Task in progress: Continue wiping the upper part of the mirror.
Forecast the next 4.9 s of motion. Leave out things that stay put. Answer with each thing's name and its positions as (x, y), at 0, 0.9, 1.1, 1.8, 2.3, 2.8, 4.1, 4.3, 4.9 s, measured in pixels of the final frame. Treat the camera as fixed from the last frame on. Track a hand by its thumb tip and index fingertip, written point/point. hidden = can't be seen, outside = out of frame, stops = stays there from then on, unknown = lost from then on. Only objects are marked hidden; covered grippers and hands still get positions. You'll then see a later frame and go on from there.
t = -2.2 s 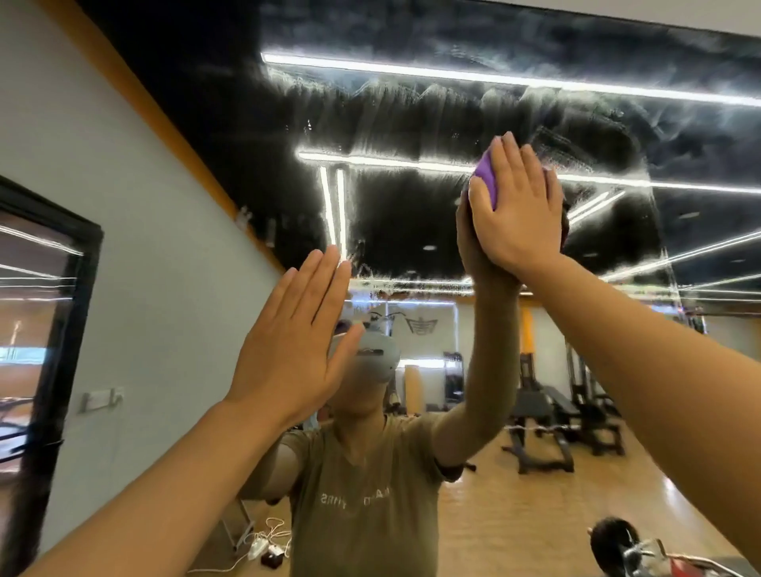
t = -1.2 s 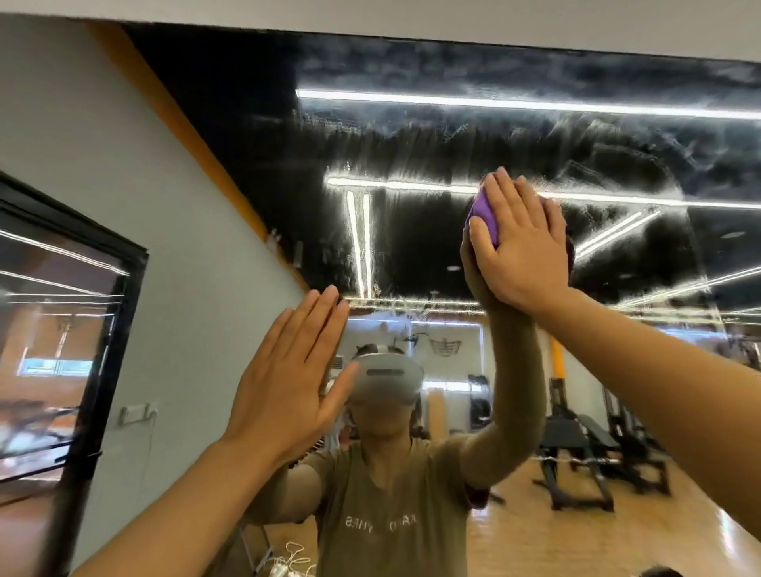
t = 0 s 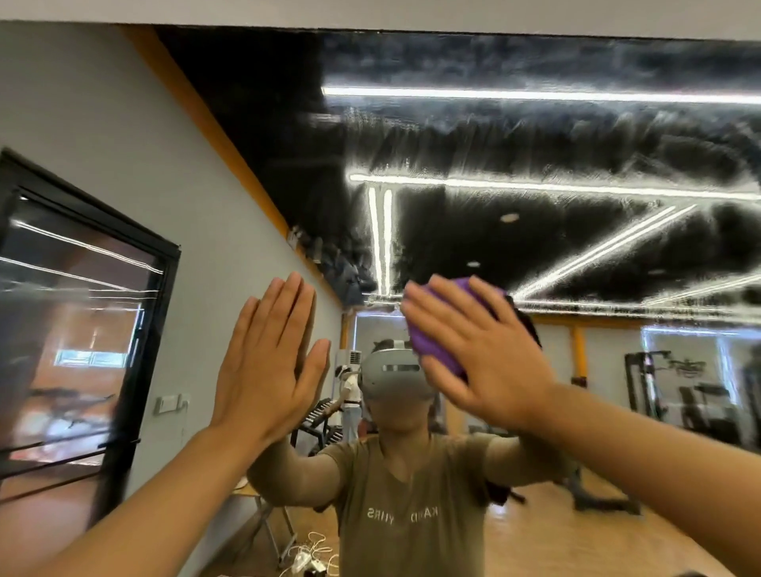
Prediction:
purple cleaning cloth: (458, 327) (402, 259) (385, 381) (368, 207) (325, 348) (324, 244) (287, 460) (301, 376) (321, 519)
left hand: (326, 335)/(304, 280) (295, 338)/(293, 284) (282, 333)/(266, 277) (254, 333)/(259, 280) (235, 330)/(236, 278) (239, 333)/(239, 279) (205, 399)/(211, 341) (210, 419)/(219, 359) (228, 443)/(222, 378)
right hand: (421, 355)/(406, 301) (371, 275)/(364, 228) (366, 418)/(334, 366) (336, 212)/(337, 169) (314, 381)/(276, 346) (301, 266)/(294, 222) (265, 506)/(231, 450) (286, 406)/(264, 351) (291, 562)/(271, 491)

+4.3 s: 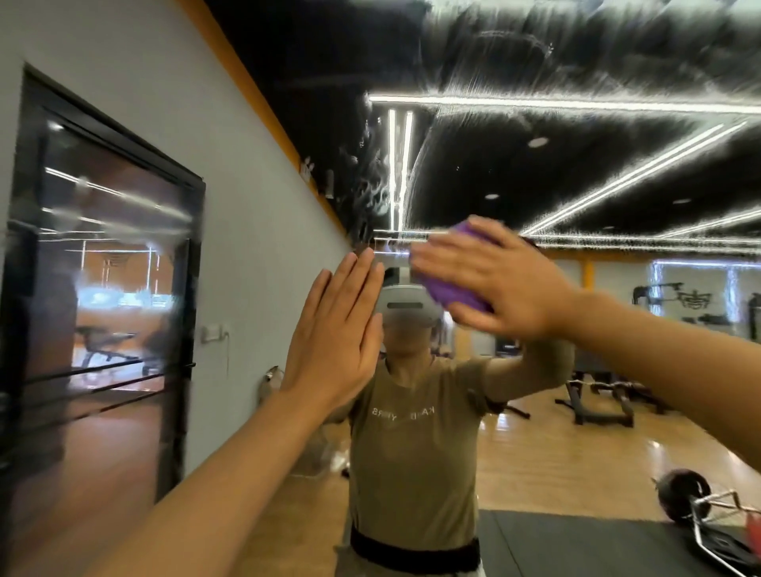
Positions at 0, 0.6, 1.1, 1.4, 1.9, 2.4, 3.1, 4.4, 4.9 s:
purple cleaning cloth: (458, 271) (489, 388) (529, 207) (529, 219) (539, 401) (467, 132) (396, 176) (487, 353) (542, 317)
left hand: (377, 310)/(373, 258) (395, 330)/(382, 274) (401, 336)/(390, 283) (401, 338)/(389, 285) (403, 341)/(392, 286) (361, 335)/(348, 278) (330, 333)/(309, 276) (359, 329)/(310, 277) (420, 348)/(403, 289)
right hand: (446, 298)/(416, 250) (466, 421)/(438, 368) (507, 225)/(495, 172) (502, 232)/(500, 179) (521, 435)/(485, 383) (437, 141)/(441, 92) (376, 201)/(355, 153) (458, 381)/(443, 323) (523, 346)/(492, 296)

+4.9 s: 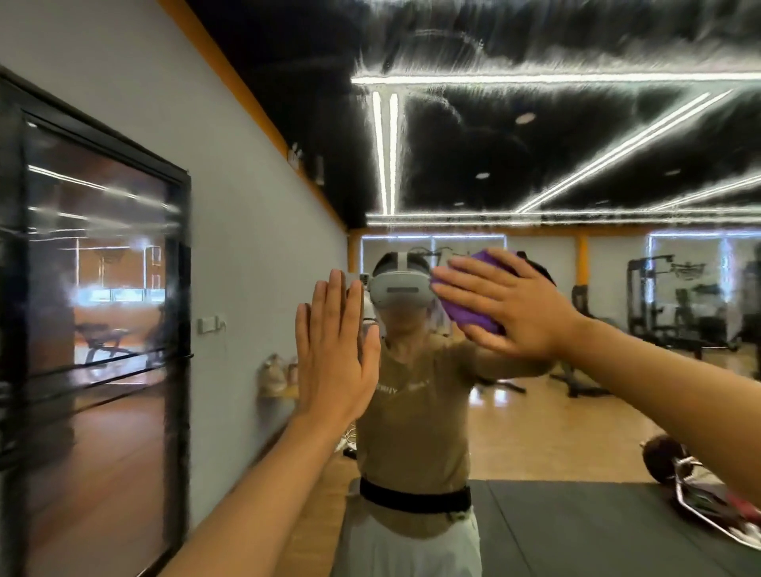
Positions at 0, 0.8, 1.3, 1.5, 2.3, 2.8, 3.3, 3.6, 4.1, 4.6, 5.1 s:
purple cleaning cloth: (478, 294) (540, 392) (570, 215) (574, 249) (626, 190) (644, 401) (677, 189) (688, 323) (717, 325) (751, 300) outside
left hand: (371, 326)/(352, 274) (401, 331)/(384, 287) (441, 332)/(420, 286) (442, 335)/(420, 291) (509, 328)/(480, 285) (510, 331)/(480, 287) (543, 317)/(481, 283) (550, 324)/(485, 288) (556, 327)/(512, 291) (585, 330)/(547, 290) (589, 333)/(548, 291)
right hand: (462, 320)/(435, 277) (515, 417)/(497, 368) (542, 221)/(552, 174) (543, 261)/(557, 212) (595, 201)/(608, 154) (606, 416)/(613, 365) (646, 199)/(660, 151) (651, 335)/(663, 284) (680, 340)/(682, 288) (715, 310)/(728, 260) (742, 353)/(743, 302)

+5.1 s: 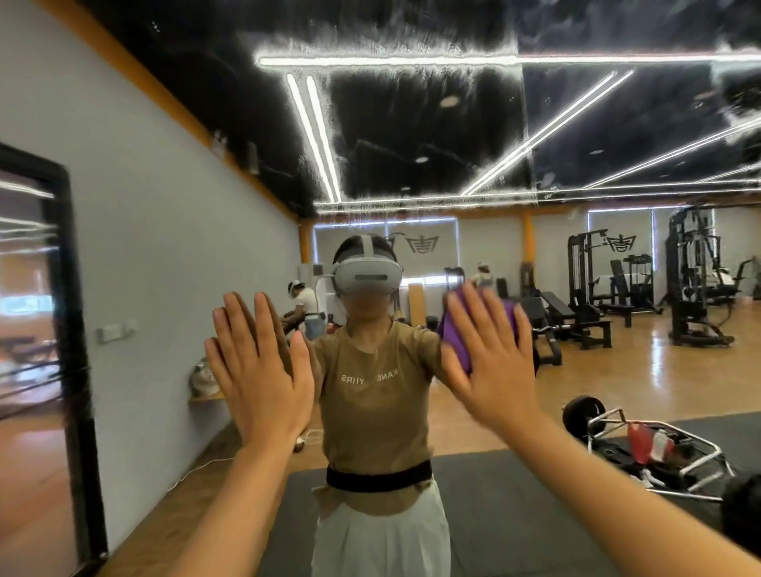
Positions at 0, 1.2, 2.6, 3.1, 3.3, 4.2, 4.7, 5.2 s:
purple cleaning cloth: (478, 331) (494, 270) (498, 296) (508, 482) (508, 481) (519, 526) (491, 433) (466, 409)
left hand: (292, 335)/(251, 295) (301, 339)/(257, 297) (349, 404)/(321, 357) (357, 431)/(329, 385) (360, 439)/(331, 391) (360, 439)/(331, 393) (358, 441)/(329, 392) (341, 445)/(326, 394)
right hand: (444, 343)/(451, 292) (465, 278)/(480, 227) (468, 308)/(486, 259) (470, 494)/(480, 442) (471, 493)/(479, 439) (482, 546)/(486, 490) (465, 462)/(444, 411) (434, 438)/(426, 383)

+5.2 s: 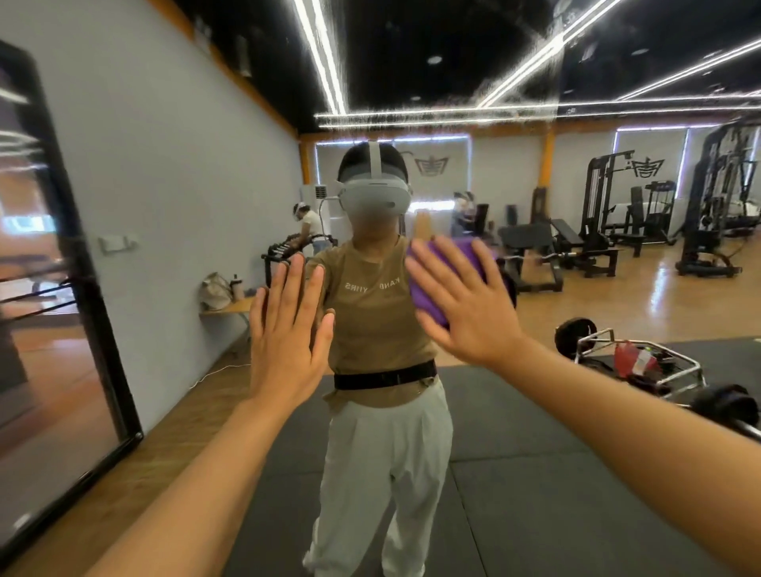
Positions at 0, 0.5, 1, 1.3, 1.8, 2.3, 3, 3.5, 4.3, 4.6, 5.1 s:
purple cleaning cloth: (449, 277) (446, 369) (409, 248) (404, 392) (388, 128) (332, 403) (274, 259) (272, 336) (238, 418) (186, 258) (147, 340)
left hand: (324, 309)/(309, 260) (324, 315)/(306, 266) (292, 311)/(273, 261) (277, 320)/(259, 272) (249, 319)/(230, 271) (220, 330)/(204, 280) (152, 329)/(130, 280) (143, 338)/(126, 286) (99, 330)/(78, 279) (93, 334)/(72, 280) (54, 324)/(28, 272)
right hand: (417, 306)/(411, 252) (430, 399)/(394, 368) (378, 269)/(382, 215) (380, 421)/(357, 382) (351, 142)/(367, 83) (324, 434)/(287, 403) (245, 284)/(240, 228) (259, 368)/(223, 332) (234, 447)/(190, 421) (168, 286)/(142, 239) (128, 373)/(91, 329)

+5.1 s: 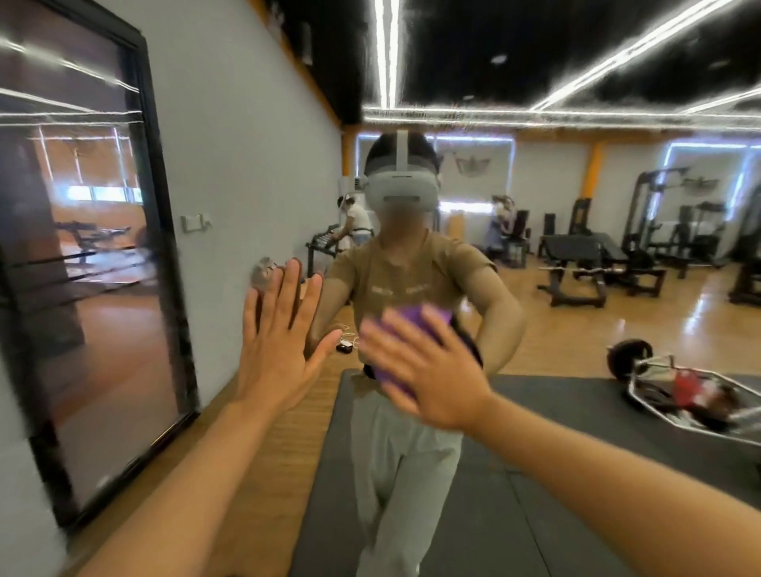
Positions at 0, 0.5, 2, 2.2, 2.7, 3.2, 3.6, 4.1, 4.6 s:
purple cleaning cloth: (410, 347) (402, 251) (296, 148) (287, 269) (295, 302) (285, 327) (313, 466) (310, 463) (294, 388)
left hand: (336, 325)/(311, 270) (292, 319)/(285, 268) (219, 296)/(212, 248) (215, 297)/(204, 247) (208, 339)/(197, 287) (224, 371)/(209, 325) (245, 441)/(230, 399) (246, 460)/(232, 419) (240, 469)/(229, 423)
right hand: (386, 377)/(363, 332) (383, 278)/(357, 227) (270, 176)/(257, 113) (263, 297)/(239, 248) (273, 331)/(250, 286) (260, 347)/(253, 297) (291, 483)/(272, 447) (293, 479)/(271, 445) (267, 399)/(263, 352)

